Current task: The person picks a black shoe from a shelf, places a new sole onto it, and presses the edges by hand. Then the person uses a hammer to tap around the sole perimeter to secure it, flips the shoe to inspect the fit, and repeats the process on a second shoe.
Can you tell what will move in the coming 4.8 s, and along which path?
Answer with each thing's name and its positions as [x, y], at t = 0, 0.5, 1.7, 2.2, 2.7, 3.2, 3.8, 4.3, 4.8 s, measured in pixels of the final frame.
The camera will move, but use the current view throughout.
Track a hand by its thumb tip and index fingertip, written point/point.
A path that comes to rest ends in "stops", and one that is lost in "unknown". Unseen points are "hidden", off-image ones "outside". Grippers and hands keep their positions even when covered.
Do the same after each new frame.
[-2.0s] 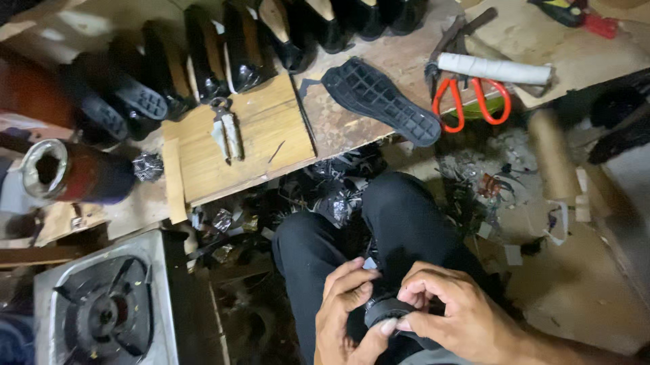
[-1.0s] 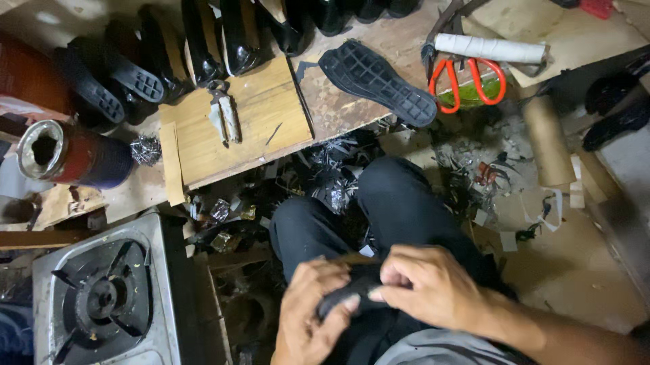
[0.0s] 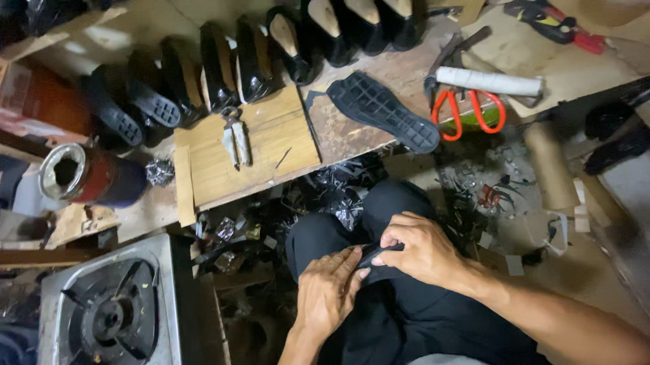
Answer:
black glossy shoe with rubber sole on a wooden last: [370, 261] [395, 262] [394, 275] [394, 280] [384, 284] [388, 291] [361, 249] stops
left hand: [365, 273]/[359, 249] [401, 277]/[386, 230] [390, 296]/[384, 259] [389, 300]/[384, 263] [354, 281]/[329, 221] [370, 264]/[342, 223] [324, 271]/[317, 257] [362, 273]/[348, 239] [364, 271]/[352, 244]
right hand: [381, 260]/[389, 245] [412, 272]/[406, 254] [417, 287]/[408, 261] [423, 280]/[415, 263] [420, 335]/[378, 276] [418, 339]/[395, 295] [407, 251]/[397, 218] [380, 262]/[382, 251] [380, 264]/[377, 237]

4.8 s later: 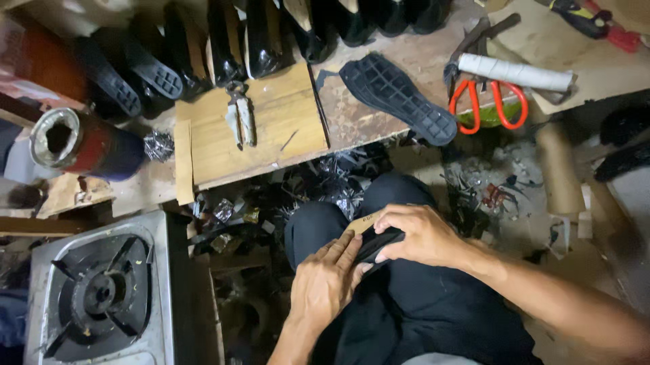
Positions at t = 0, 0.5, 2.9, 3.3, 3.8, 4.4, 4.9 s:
black glossy shoe with rubber sole on a wooden last: [370, 241] [377, 242] hidden hidden hidden [350, 271] [373, 271]
right hand: [383, 259]/[382, 232] [404, 258]/[405, 239] [339, 210]/[342, 210] [332, 206]/[334, 206] [334, 211]/[336, 211] [358, 110]/[362, 101] [477, 64]/[470, 33]

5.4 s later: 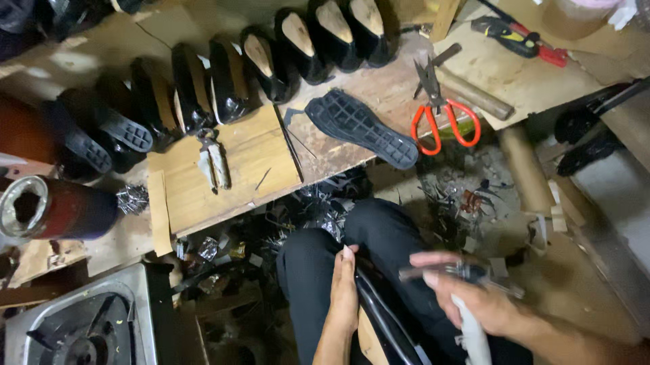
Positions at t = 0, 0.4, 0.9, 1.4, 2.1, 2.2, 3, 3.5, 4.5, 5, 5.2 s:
black glossy shoe with rubber sole on a wooden last: [381, 322] [380, 325] [381, 323] [385, 323] [376, 307] [389, 321] outside [426, 324] [366, 291] stops
hammer with white-wrapped handle: [465, 304] [467, 337] [458, 305] [457, 282] [464, 314] [473, 309] [510, 313] [515, 306] [482, 351] [467, 320] [461, 315]
left hand: [345, 250]/[358, 245] [349, 252]/[361, 253] [359, 256]/[365, 257] [363, 254]/[366, 255] [415, 336]/[377, 268] [422, 352]/[383, 283] [429, 359]/[407, 310] outside/[445, 336] [350, 294]/[388, 295] [355, 297]/[384, 295] [355, 301]/[392, 301]
right hand: [431, 274]/[415, 257] [420, 331]/[412, 317] [410, 296]/[404, 289] [406, 280]/[400, 278] [425, 317]/[413, 294] [437, 318]/[420, 295] [461, 348]/[438, 323] [456, 297]/[445, 265] [433, 352]/[424, 330] [421, 310]/[415, 301] [418, 298]/[421, 307]

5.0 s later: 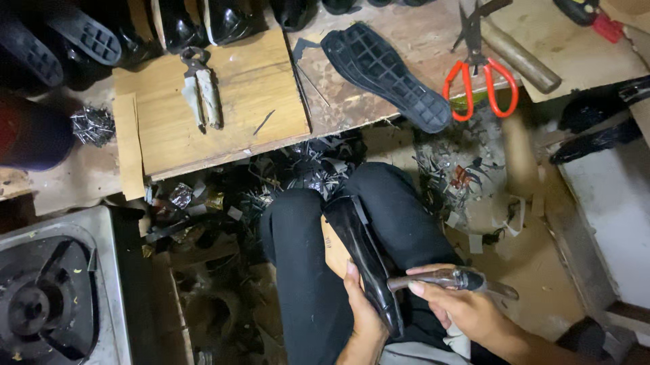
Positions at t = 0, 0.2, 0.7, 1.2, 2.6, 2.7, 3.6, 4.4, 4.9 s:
black glossy shoe with rubber sole on a wooden last: [361, 262] [361, 264] [365, 263] [370, 261] [376, 271] [376, 269] [397, 330] [356, 291] [366, 262]
hammer with white-wrapped handle: [459, 299] [450, 292] [429, 271] [441, 255] [454, 242] [455, 232] [485, 311] [438, 324] [469, 297]
left hand: [347, 266]/[377, 267] [347, 270]/[385, 274] [351, 271]/[385, 271] [360, 276]/[384, 264] [367, 236]/[362, 249] [367, 234]/[362, 246] [396, 328]/[406, 282] [305, 294]/[345, 277] [358, 276]/[359, 260]
right hand: [420, 287]/[411, 277] [414, 274]/[413, 282] [398, 245]/[398, 257] [409, 231]/[404, 238] [415, 249]/[402, 242] [414, 244]/[401, 237] [456, 326]/[434, 302] [424, 363]/[415, 331] [438, 275]/[419, 267]

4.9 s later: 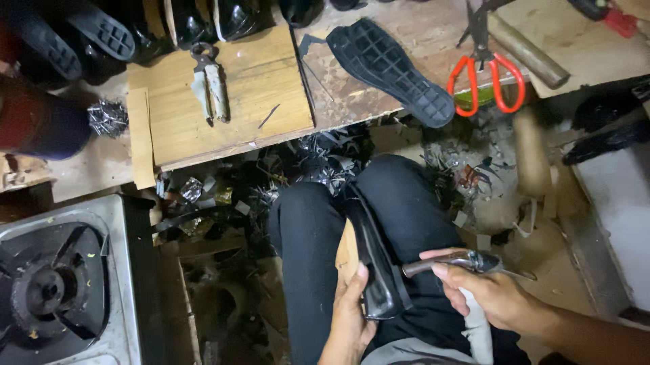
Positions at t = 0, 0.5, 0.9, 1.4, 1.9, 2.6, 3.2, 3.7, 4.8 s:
black glossy shoe with rubber sole on a wooden last: [368, 255] [362, 249] [362, 252] [368, 255] [365, 247] [351, 208] [348, 205] [372, 196] [353, 206]
hammer with white-wrapped handle: [470, 292] [458, 279] [475, 315] [450, 270] [462, 286] [450, 285] [392, 224] [480, 234] [431, 194]
left hand: [358, 268]/[361, 253] [362, 265]/[359, 249] [356, 265]/[359, 252] [366, 272]/[365, 256] [364, 283]/[351, 240] [304, 224]/[303, 209] [324, 220]/[312, 196] [357, 233]/[338, 174] [335, 237]/[295, 204]
right hand: [439, 270]/[421, 262] [418, 268]/[417, 276] [439, 309]/[429, 301] [409, 256]/[406, 263] [437, 293]/[445, 291] [446, 316]/[432, 260] [391, 244]/[397, 213] [440, 249]/[447, 240] [439, 237]/[440, 204]

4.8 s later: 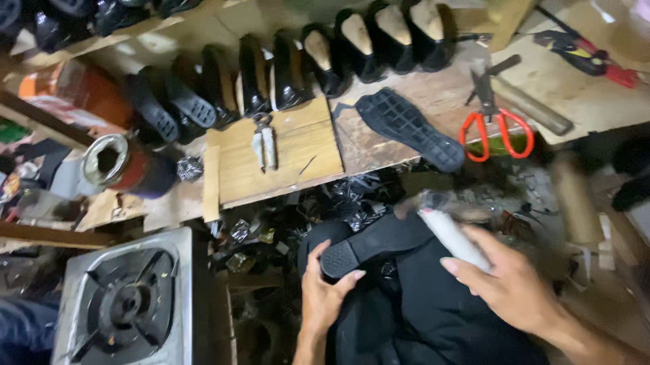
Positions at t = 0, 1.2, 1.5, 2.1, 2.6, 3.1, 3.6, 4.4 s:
black glossy shoe with rubber sole on a wooden last: [378, 243] [382, 285] [394, 310] [393, 303] [398, 305] [392, 305] [389, 305] [444, 312]
hammer with white-wrapped handle: [447, 231] [465, 272] [471, 296] [470, 291] [492, 237] [495, 101] [495, 106] [497, 108]
left hand: [362, 271]/[327, 240] [356, 292]/[345, 248] [384, 256]/[390, 248] [394, 256]/[392, 255] [397, 257]/[397, 253] [388, 257]/[389, 251] [387, 265]/[385, 251] [424, 331]/[400, 271]
right hand: [456, 270]/[458, 241] [450, 287]/[444, 266] [450, 268]/[434, 252] [433, 272]/[420, 269] [448, 221]/[448, 215] [452, 103]/[435, 73] [446, 125]/[434, 106] [447, 327]/[435, 292]

